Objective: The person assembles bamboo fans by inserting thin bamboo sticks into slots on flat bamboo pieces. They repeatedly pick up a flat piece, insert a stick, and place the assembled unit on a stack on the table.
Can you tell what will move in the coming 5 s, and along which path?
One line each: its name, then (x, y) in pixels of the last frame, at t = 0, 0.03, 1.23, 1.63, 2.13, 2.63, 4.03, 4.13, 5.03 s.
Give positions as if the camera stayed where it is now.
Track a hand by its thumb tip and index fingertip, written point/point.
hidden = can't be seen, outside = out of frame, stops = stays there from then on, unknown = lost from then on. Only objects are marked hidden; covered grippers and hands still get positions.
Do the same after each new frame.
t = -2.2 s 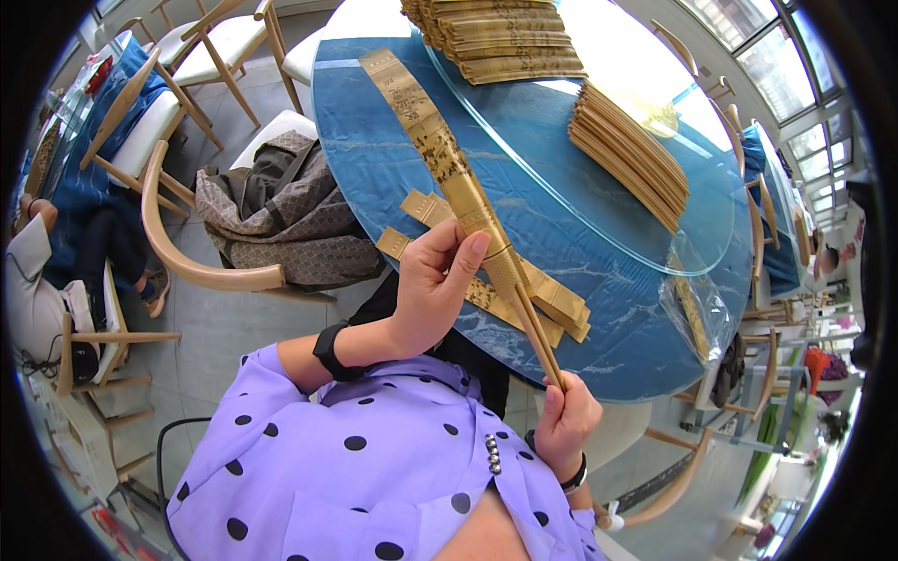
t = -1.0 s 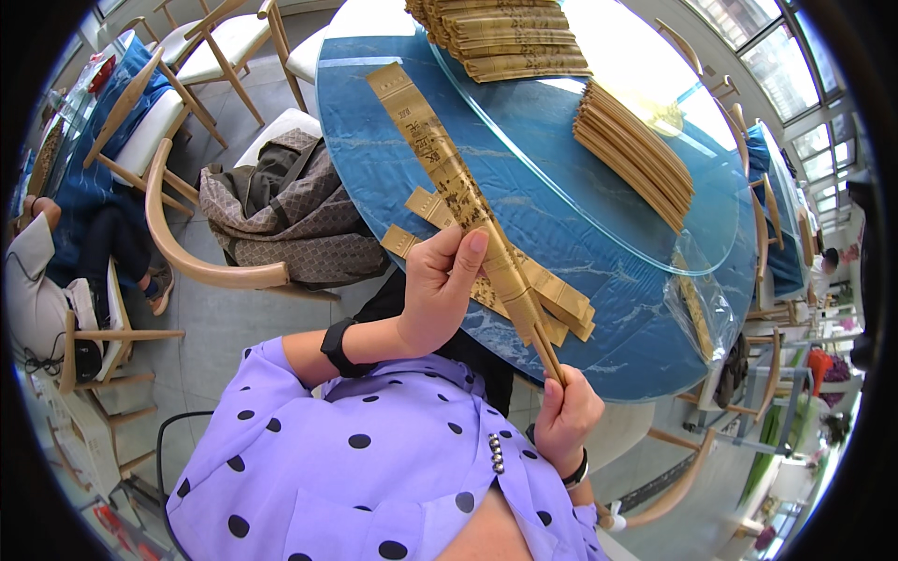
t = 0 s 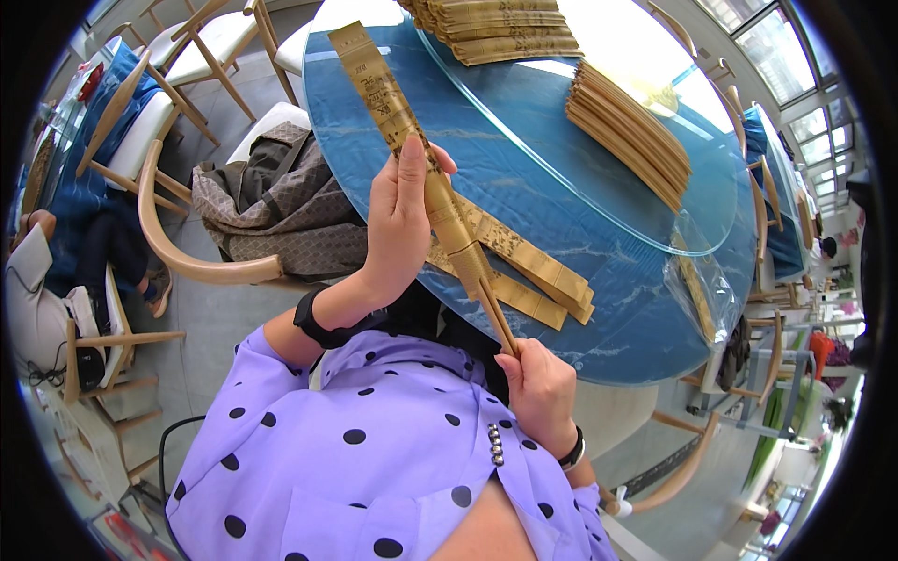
gold chopstick sleeve: (414, 147) (413, 148) (446, 171) (460, 191) (474, 198) (474, 201) outside outside hidden
pair of wooden chopsticks: (490, 302) (489, 300) (481, 328) (490, 329) hidden hidden hidden hidden hidden
left hand: (402, 134)/(445, 169) (405, 137)/(447, 171) (448, 162)/(473, 206) (465, 181)/(482, 225) (479, 167)/(489, 210) (479, 180)/(486, 222) outside outside outside
right hand: (492, 356)/(511, 351) (490, 356)/(510, 353) (476, 359)/(503, 358) (475, 342)/(507, 334) (473, 330)/(485, 310) (483, 337)/(487, 322) (579, 328)/(592, 321) (574, 326)/(591, 306) (311, 237)/(302, 265)

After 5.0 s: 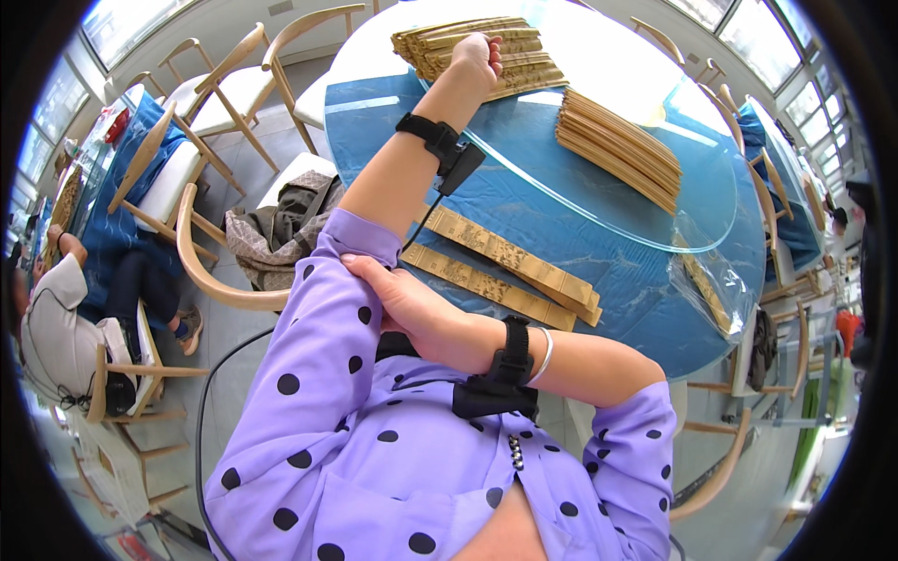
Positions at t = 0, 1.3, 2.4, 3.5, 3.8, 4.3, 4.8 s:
pair of wooden chopsticks: hidden hidden (592, 248) (613, 182) (624, 172) (614, 179) (610, 184)
left hand: (490, 38)/(505, 39) (498, 318)/(506, 294) (519, 317)/(529, 303) (514, 318)/(523, 305) (519, 315)/(524, 307) (523, 330)/(530, 320) (522, 329)/(524, 318)
right hand: (349, 254)/(339, 284) (612, 171)/(617, 169) (573, 243)/(579, 241) (588, 174)/(594, 172) (614, 156)/(616, 158) (674, 206)/(670, 202) (636, 211)/(646, 199)

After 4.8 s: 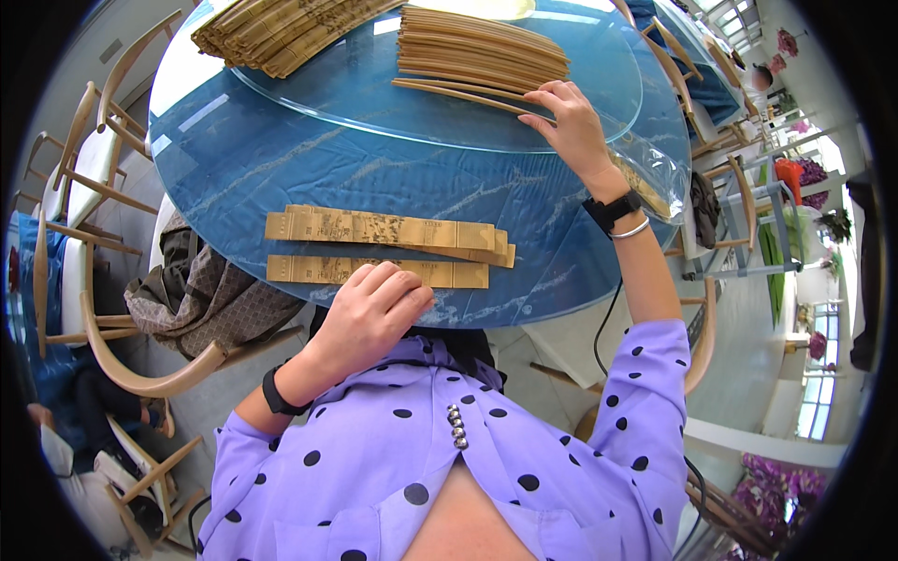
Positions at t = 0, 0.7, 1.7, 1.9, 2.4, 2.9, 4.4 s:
pair of wooden chopsticks: (480, 95) (480, 100) (397, 289) (405, 288) (405, 285) (405, 281) (411, 278)
left hand: (427, 307)/(424, 296) (416, 289)/(413, 282) (341, 288)/(357, 297) (352, 290)/(363, 300) (356, 284)/(372, 277) (354, 282)/(370, 272) (367, 282)/(367, 272)
right hand: (522, 117)/(530, 100) (509, 119)/(519, 110) (450, 332)/(452, 325) (453, 329)/(455, 324) (452, 325)/(458, 315) (456, 318)/(463, 309) (458, 317)/(462, 306)

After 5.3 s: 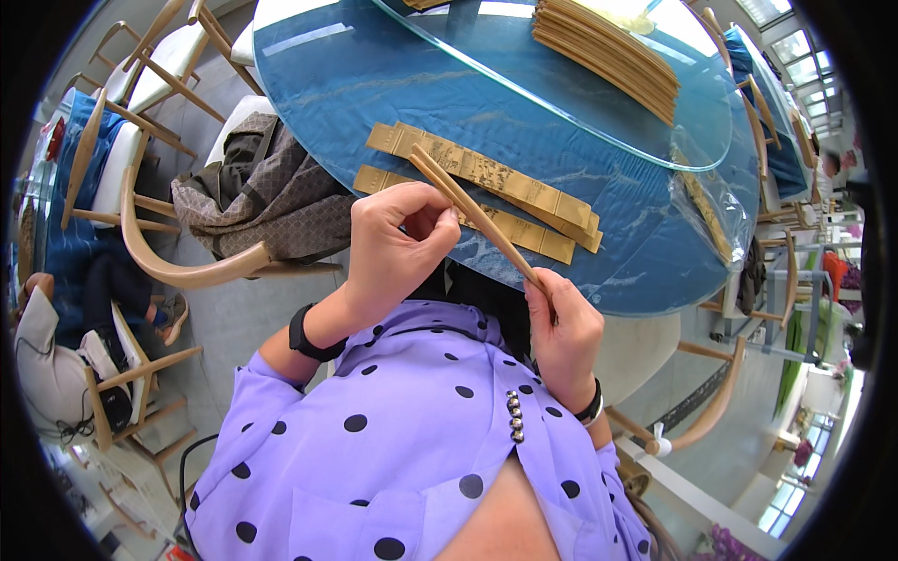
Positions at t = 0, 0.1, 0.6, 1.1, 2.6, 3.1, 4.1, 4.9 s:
pair of wooden chopsticks: (490, 229) (490, 228) (506, 224) (491, 289) (617, 277) (601, 268) (599, 271) (619, 272)
left hand: (450, 210)/(450, 215) (451, 210)/(449, 216) (438, 230)/(413, 259) (435, 228)/(451, 220) (476, 242)/(501, 219) (515, 273)/(545, 237) (534, 297)/(542, 249) (549, 275)/(546, 232)
right hand: (526, 286)/(536, 272) (526, 288)/(535, 275) (536, 281)/(539, 269) (525, 313)/(520, 301) (597, 269)/(599, 280) (569, 263)/(568, 264) (558, 282)/(548, 274) (585, 274)/(599, 281)

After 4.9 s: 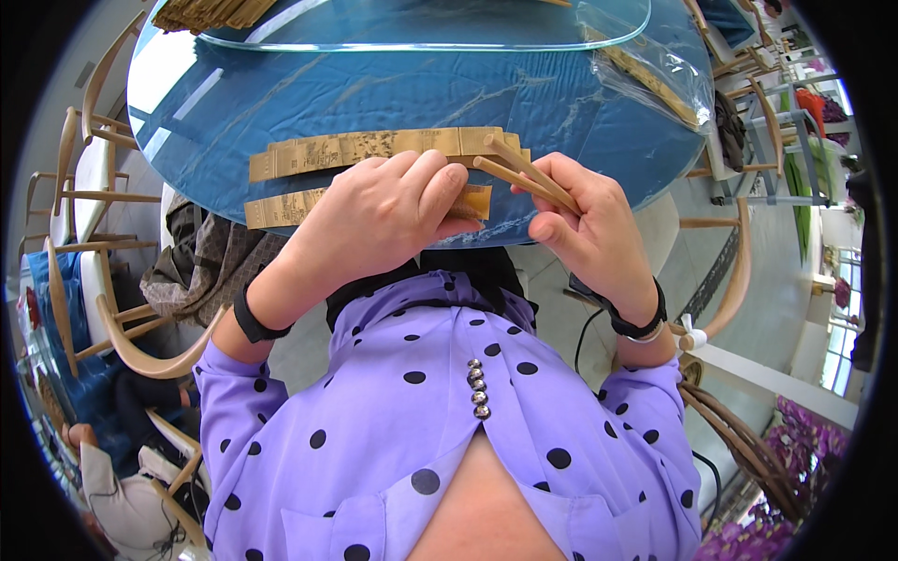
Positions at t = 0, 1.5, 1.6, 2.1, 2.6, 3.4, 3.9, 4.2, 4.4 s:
gold chopstick sleeve: (365, 205) (383, 97) (396, 67) (312, 86) (307, 119) (275, 75) (274, 85) (264, 105) (276, 118)
pair of wooden chopsticks: (550, 194) (563, 184) (568, 169) (491, 181) (463, 187) (419, 154) (423, 167) (410, 179) (422, 194)
left hand: (474, 226)/(446, 184) (194, 126)/(215, 142) (169, 118)/(185, 120) (389, 119)/(426, 143) (366, 125)/(412, 144) (320, 114)/(367, 157) (323, 127)/(358, 143) (272, 117)/(323, 123) (289, 136)/(343, 142)
right hand: (505, 214)/(534, 210) (527, 181)/(543, 175) (542, 160)/(551, 159) (465, 184)/(481, 163) (431, 190)/(448, 159) (484, 211)/(481, 173) (471, 212)/(474, 188) (458, 222)/(455, 191) (438, 219)/(434, 183)

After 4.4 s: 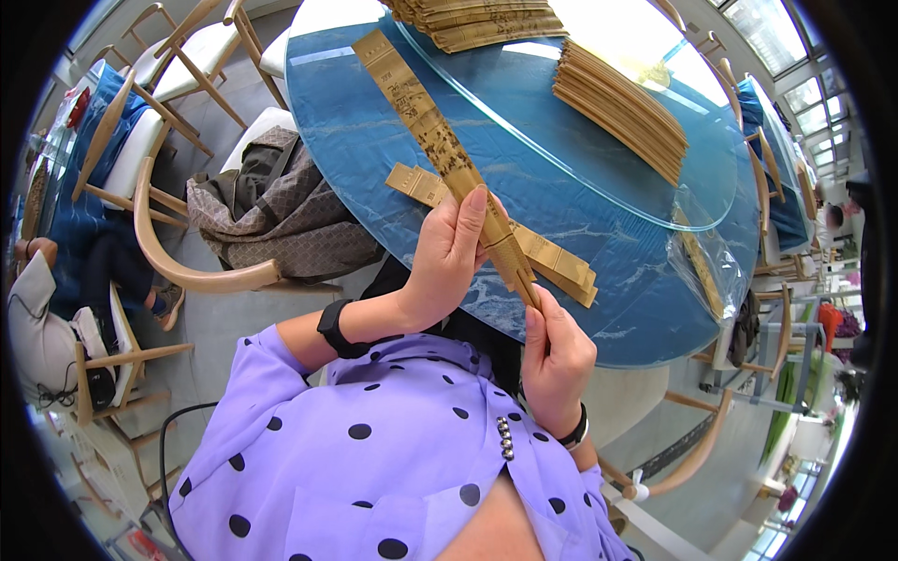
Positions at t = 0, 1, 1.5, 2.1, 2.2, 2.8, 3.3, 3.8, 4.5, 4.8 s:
gold chopstick sleeve: (443, 151) (437, 129) (431, 111) (448, 122) (455, 115) (470, 117) (467, 152) (452, 154) (473, 178) (481, 175)
pair of wooden chopsticks: (523, 285) (513, 285) (495, 277) (497, 289) (501, 288) (500, 286) (500, 306) (480, 294) hidden hidden
left hand: (470, 184)/(497, 214) (463, 173)/(488, 200) (465, 163)/(480, 191) (456, 145)/(487, 171) (450, 137)/(487, 169) (461, 155)/(460, 195) (463, 134)/(489, 175) (456, 122)/(473, 159) (478, 153)/(487, 192) (486, 150)/(493, 189)
right hand: (525, 309)/(536, 282) (519, 317)/(522, 333) (495, 323)/(506, 330) (493, 317)/(493, 334) (495, 316)/(495, 333) (495, 319)/(495, 338) (493, 318)/(496, 342) (481, 316)/(504, 311) (474, 326)/(486, 312) (474, 320)/(481, 296)

